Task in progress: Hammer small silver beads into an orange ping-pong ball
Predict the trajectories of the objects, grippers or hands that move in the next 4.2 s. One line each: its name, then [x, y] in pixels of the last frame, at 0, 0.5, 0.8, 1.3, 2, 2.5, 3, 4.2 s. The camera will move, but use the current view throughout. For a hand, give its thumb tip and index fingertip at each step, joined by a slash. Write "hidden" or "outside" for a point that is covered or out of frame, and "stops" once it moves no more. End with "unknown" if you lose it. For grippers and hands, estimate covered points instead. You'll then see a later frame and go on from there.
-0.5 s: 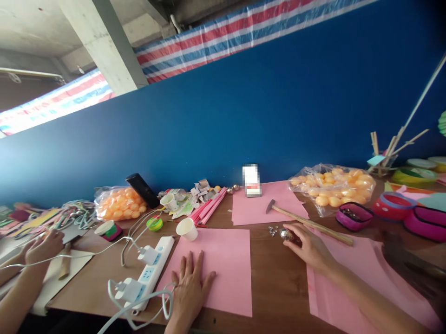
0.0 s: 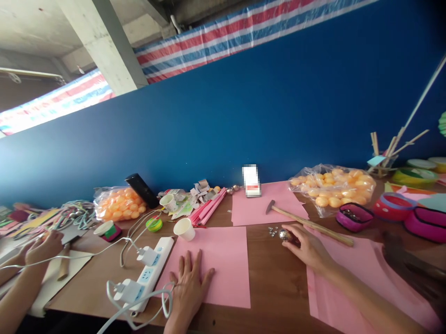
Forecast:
shiny silver ball: [284, 235] [283, 234] [282, 234] [275, 224] [263, 224] [261, 223] [263, 224] [267, 226]
left hand: [209, 269]/[199, 252] [219, 274]/[212, 252] [260, 279]/[259, 255] [273, 228]/[269, 217] [261, 226]/[260, 217] [260, 226]/[257, 217] [262, 228]/[258, 217] [266, 229]/[264, 220]
right hand: [288, 242]/[283, 228] [288, 241]/[284, 226] [287, 242]/[285, 230] [280, 230]/[276, 220] [281, 224]/[272, 211] [284, 229]/[276, 225] [284, 229]/[281, 230] [280, 221]/[279, 222]

